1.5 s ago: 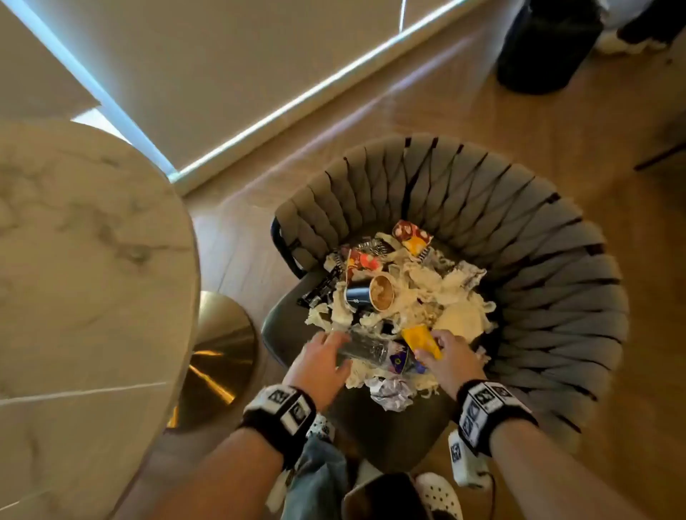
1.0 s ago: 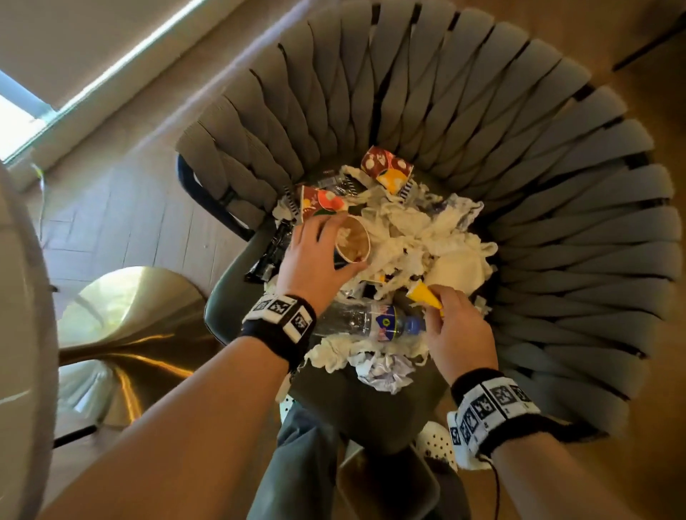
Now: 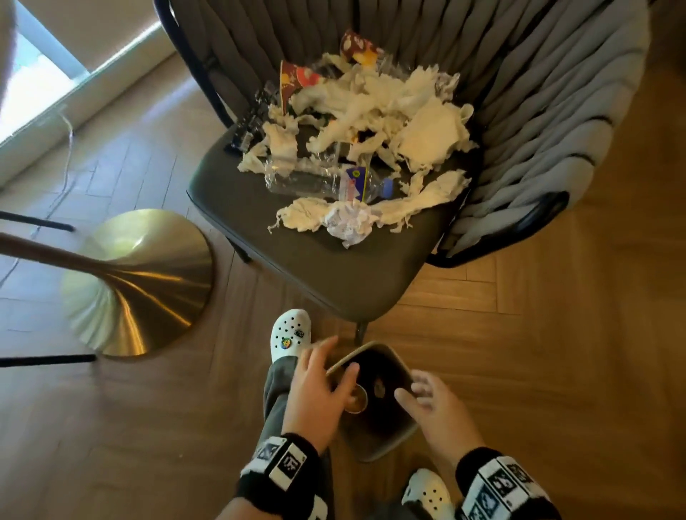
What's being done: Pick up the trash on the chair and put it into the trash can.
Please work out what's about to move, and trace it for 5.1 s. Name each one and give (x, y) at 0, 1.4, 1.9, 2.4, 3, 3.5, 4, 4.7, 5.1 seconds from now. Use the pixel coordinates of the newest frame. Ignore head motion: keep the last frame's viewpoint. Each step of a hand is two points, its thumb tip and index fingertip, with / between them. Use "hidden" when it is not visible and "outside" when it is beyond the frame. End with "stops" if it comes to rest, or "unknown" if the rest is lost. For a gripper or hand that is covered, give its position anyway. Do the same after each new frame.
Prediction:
clear plastic bottle: (327, 180) (321, 398) (356, 420) hidden hidden hidden hidden hidden hidden
crumpled paper ball with tissue: (352, 218) (404, 431) (381, 398) (359, 338) (359, 338) (359, 338) hidden hidden hidden
black wrapper with tissue: (262, 131) (262, 131) (262, 131) (262, 131) (276, 152) (278, 198) (361, 407) hidden hidden
flattened white cup with tissue: (432, 133) (432, 133) (432, 133) (432, 133) (416, 134) (426, 164) (420, 448) (373, 384) hidden
left hand: (358, 366)/(341, 336) (331, 441)/(309, 393) (346, 395)/(333, 386) (270, 155)/(257, 137) (268, 152)/(262, 136) (263, 200)/(272, 188) (347, 399)/(351, 391) (329, 330)/(329, 321) (308, 224)/(279, 201)
right hand: (395, 390)/(406, 372) (426, 436)/(413, 422) (363, 390)/(378, 373) (377, 176)/(385, 170) (399, 147)/(414, 135) (419, 150)/(441, 149) (415, 414)/(422, 420) (385, 359)/(380, 365) (358, 217)/(381, 182)

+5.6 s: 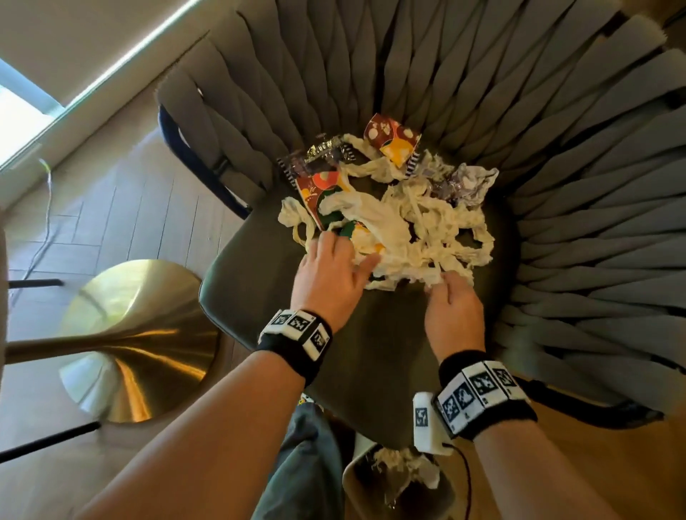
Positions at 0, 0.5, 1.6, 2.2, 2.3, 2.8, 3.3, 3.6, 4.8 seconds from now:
white tissue wad: (375, 223) (377, 223) (356, 383) outside outside (403, 516) hidden hidden hidden
bunch of shredded tissue: (442, 231) (444, 230) (474, 286) (427, 514) (417, 505) (402, 475) stops
flattened colorful paper cup: hidden hidden (362, 233) (362, 233) (362, 233) (362, 233) (362, 233) (369, 228) (400, 499)
tissue strip with white stick: hidden hidden hidden (473, 281) (473, 281) (473, 281) (460, 283) (472, 277) (474, 503)
left hand: (374, 254)/(348, 259) (373, 229)/(374, 216) (337, 318)/(334, 336) (384, 508)/(376, 514) (391, 502)/(379, 500) (405, 500)/(393, 480) (378, 276)/(353, 249) (388, 248)/(339, 211) outside/(395, 496)
right hand: (440, 282)/(433, 278) (464, 242)/(457, 249) (495, 250)/(486, 274) (433, 517)/outside (422, 505)/(428, 519) (433, 474)/(433, 490) (454, 288)/(468, 262) (475, 274)/(467, 269) (492, 487)/(477, 504)

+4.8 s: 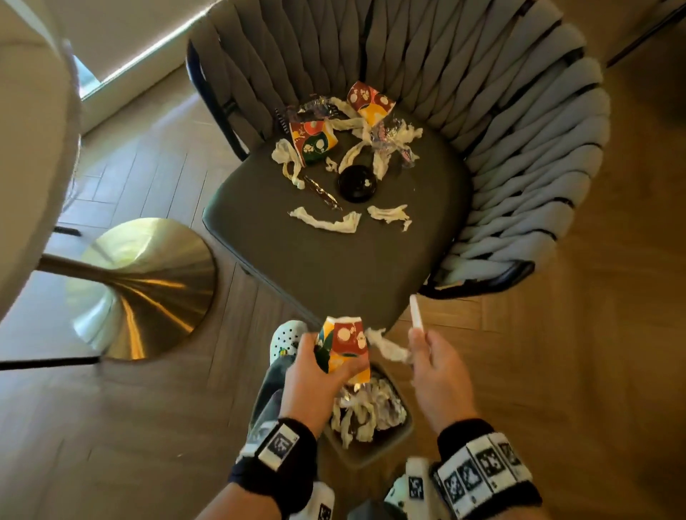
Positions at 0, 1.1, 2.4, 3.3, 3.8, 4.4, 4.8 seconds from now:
flattened colorful paper cup: (344, 345) (345, 389) stops
tissue strip with white stick: (399, 341) (361, 375) hidden hidden hidden hidden hidden
twisted tissue strip: (327, 222) (327, 222) (317, 269) (351, 395) hidden hidden hidden
black round lid: (357, 183) (357, 183) (368, 267) (381, 398) stops
crushed red and green paper cup: (312, 139) (312, 139) (312, 139) (312, 139) (312, 139) (313, 137) (295, 154)
clear wrapper with tissue: (392, 142) (392, 142) (392, 142) (392, 142) (392, 142) (372, 167) (373, 189)
left hand: (369, 361)/(341, 344) (337, 245)/(333, 224) (315, 270)/(323, 267) (357, 388)/(349, 379) (311, 174)/(301, 159) (316, 144)/(294, 146) (292, 154)/(284, 155)
right hand: (413, 330)/(403, 349) (374, 235)/(378, 228) (363, 248)/(370, 258) (391, 374)/(388, 386) (342, 189)/(358, 161) (368, 160)/(358, 170) (359, 185)/(377, 176)

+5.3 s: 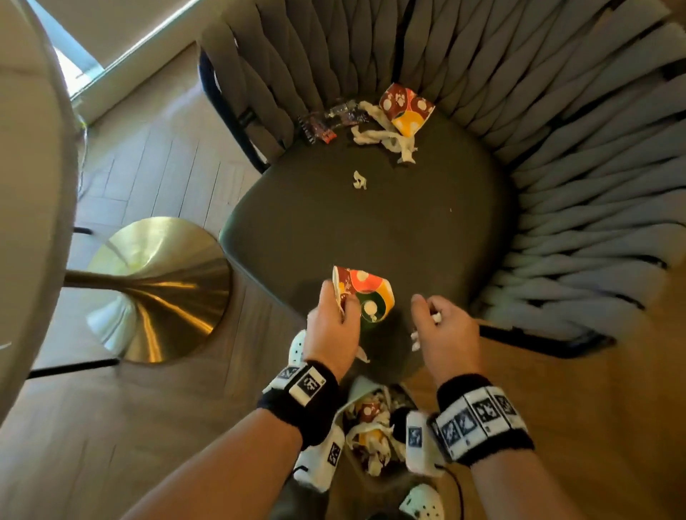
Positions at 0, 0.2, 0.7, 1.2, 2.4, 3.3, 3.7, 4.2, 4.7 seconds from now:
crushed red and green paper cup: (363, 294) (389, 426) (373, 425) (370, 443) hidden (368, 435) (368, 435) (368, 435) hidden
clear wrapper with tissue: (427, 326) (434, 447) (400, 444) (398, 441) (398, 441) (398, 441) (398, 441) (398, 441) hidden
dark striped wrapper: (330, 121) (330, 121) hidden hidden (351, 107) (357, 220) (374, 255) hidden hidden
crushed red and yellow paper cup: (406, 110) (406, 110) hidden hidden (410, 131) (475, 348) (506, 461) (394, 410) (390, 403)
left hand: (353, 291)/(354, 289) (378, 422)/(380, 420) (381, 442)/(355, 427) (365, 434)/(356, 422) (338, 131)/(349, 110) (365, 227)/(360, 204) (370, 261)/(370, 248) (370, 433)/(367, 428) (377, 429)/(372, 405)
right hand: (416, 296)/(417, 324) (420, 419)/(422, 451) (398, 429)/(395, 424) (425, 407)/(415, 411) (412, 146)/(415, 109) (462, 365)/(459, 337) (495, 481)/(485, 456) (398, 429)/(407, 406) (392, 423)/(399, 395)

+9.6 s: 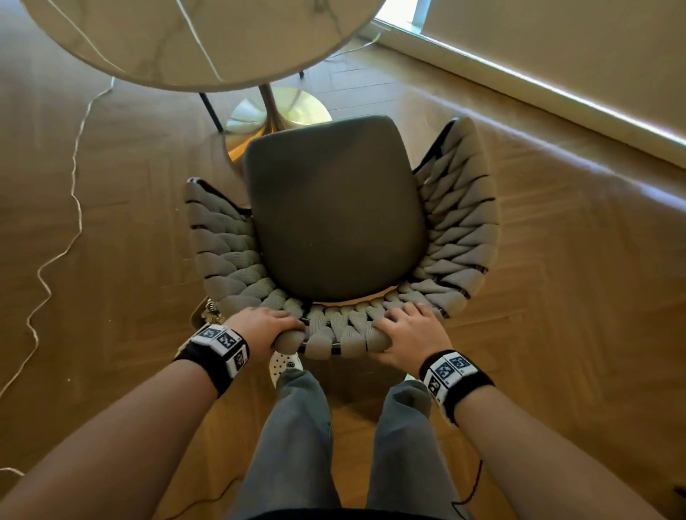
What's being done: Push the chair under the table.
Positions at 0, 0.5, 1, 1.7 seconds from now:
gray woven chair: (341, 236) (341, 236) (341, 236) (285, 177)
left hand: (282, 349)/(309, 322) (309, 348)/(303, 315) (278, 300)/(276, 279) (259, 284)/(255, 261)
right hand: (373, 357)/(379, 327) (373, 339)/(388, 324) (340, 295)/(353, 276) (321, 272)/(326, 247)

